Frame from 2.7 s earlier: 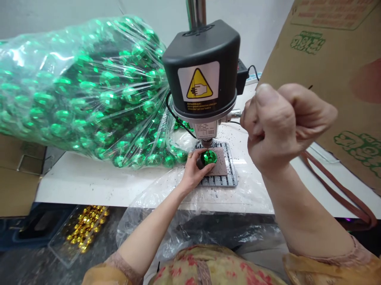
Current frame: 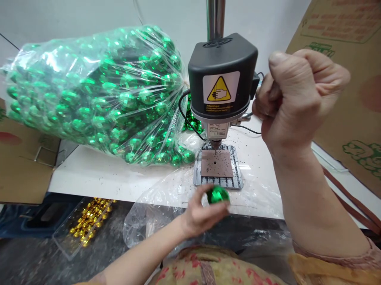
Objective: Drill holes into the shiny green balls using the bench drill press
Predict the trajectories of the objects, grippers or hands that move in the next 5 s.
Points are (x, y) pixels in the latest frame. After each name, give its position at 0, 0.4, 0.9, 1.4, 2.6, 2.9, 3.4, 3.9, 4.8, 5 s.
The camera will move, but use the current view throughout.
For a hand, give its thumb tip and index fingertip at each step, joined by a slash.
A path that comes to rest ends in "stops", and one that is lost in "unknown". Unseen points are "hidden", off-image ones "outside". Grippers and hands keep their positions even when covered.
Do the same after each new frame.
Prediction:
shiny green ball: (218, 197) (213, 224) hidden hidden hidden hidden hidden hidden hidden hidden
shiny green ball: hidden hidden hidden hidden (184, 148) (186, 154) (198, 158) (208, 154) (215, 159) (215, 159)
left hand: (220, 208)/(223, 202) (216, 230)/(224, 224) (180, 159)/(178, 150) (187, 154)/(190, 150) (188, 151)/(191, 149) (192, 155)/(187, 145) (197, 151)/(194, 150) (212, 157)/(204, 147) (221, 163)/(214, 152) (222, 163)/(213, 152)
right hand: (268, 60)/(279, 98) (269, 60)/(274, 103) (270, 62)/(275, 103) (273, 60)/(275, 103) (270, 71)/(275, 110) (271, 68)/(276, 109) (273, 65)/(278, 109) (281, 50)/(281, 108) (278, 57)/(281, 106) (274, 58)/(281, 111)

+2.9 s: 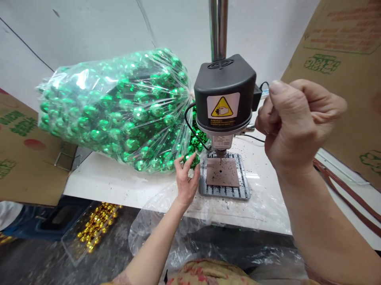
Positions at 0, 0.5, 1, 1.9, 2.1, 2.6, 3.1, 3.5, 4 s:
shiny green ball: (192, 162) (204, 165) (213, 162) (221, 167) stops
left hand: (198, 162)/(193, 152) (203, 159)/(200, 157) (218, 165)/(209, 154) (227, 171)/(220, 160) stops
right hand: (271, 87)/(278, 122) (272, 84)/(280, 122) (278, 73)/(283, 121) (275, 79)/(282, 119) (272, 80)/(283, 124) (271, 122)/(280, 158) (267, 132)/(277, 163) (263, 143)/(277, 168) (261, 139)/(277, 166)

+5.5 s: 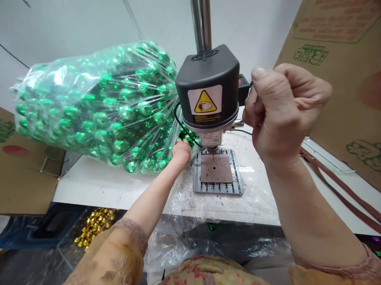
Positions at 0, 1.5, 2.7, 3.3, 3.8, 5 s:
shiny green ball: (185, 139) (209, 160) (214, 164) (215, 165) (215, 164) (217, 204)
left hand: (187, 145)/(186, 141) (214, 166)/(206, 154) (221, 170)/(213, 157) (221, 171)/(213, 157) (221, 171)/(213, 157) (222, 217)/(223, 202)
right hand: (256, 68)/(263, 113) (258, 61)/(268, 106) (254, 75)/(270, 120) (256, 121)/(268, 154) (255, 133)/(268, 162) (257, 76)/(278, 117)

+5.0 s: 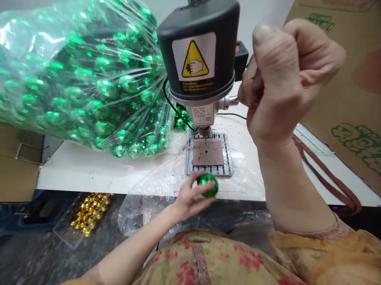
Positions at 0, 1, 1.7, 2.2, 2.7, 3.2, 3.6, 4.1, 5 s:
shiny green ball: hidden hidden (173, 124) (174, 135) (188, 143) (200, 146) (203, 148) (208, 149) (207, 150)
right hand: (258, 29)/(276, 85) (256, 50)/(263, 105) (256, 50)/(261, 107) (257, 51)/(259, 105) (257, 46)/(264, 100) (257, 40)/(268, 100) (256, 38)/(269, 99) (259, 36)/(270, 99) (251, 63)/(269, 113)

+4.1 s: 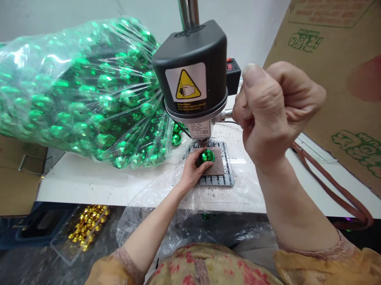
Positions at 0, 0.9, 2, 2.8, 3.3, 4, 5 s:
shiny green ball: (207, 158) (206, 158) (206, 159) (205, 159) (212, 229) hidden hidden
shiny green ball: hidden hidden hidden hidden hidden (175, 129) (200, 153)
left hand: (212, 160)/(207, 148) (211, 161)/(207, 149) (212, 162)/(207, 150) (210, 160)/(205, 149) (215, 247)/(224, 242) (180, 140)/(177, 133) (202, 156)/(197, 145)
right hand: (245, 65)/(262, 117) (241, 85)/(262, 130) (239, 127)/(258, 155) (240, 60)/(254, 107) (245, 45)/(257, 93) (246, 47)/(252, 101) (248, 24)/(260, 99)

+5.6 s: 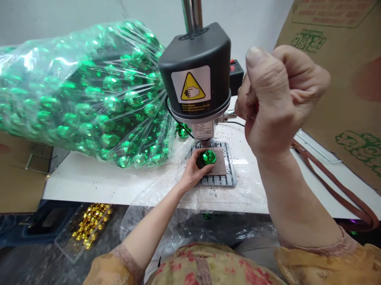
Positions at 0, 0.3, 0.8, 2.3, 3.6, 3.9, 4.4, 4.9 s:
shiny green ball: (208, 158) (208, 158) (209, 158) (207, 197) hidden hidden hidden hidden
shiny green ball: hidden hidden hidden hidden (181, 132) (181, 155) (199, 153) (205, 156)
left hand: (215, 163)/(207, 150) (214, 164)/(207, 150) (215, 165)/(207, 150) (212, 209)/(213, 197) (189, 131)/(185, 127) (173, 150)/(178, 142) (199, 154)/(196, 145) (210, 161)/(202, 147)
right hand: (257, 29)/(262, 102) (249, 83)/(262, 130) (247, 116)/(260, 149) unknown

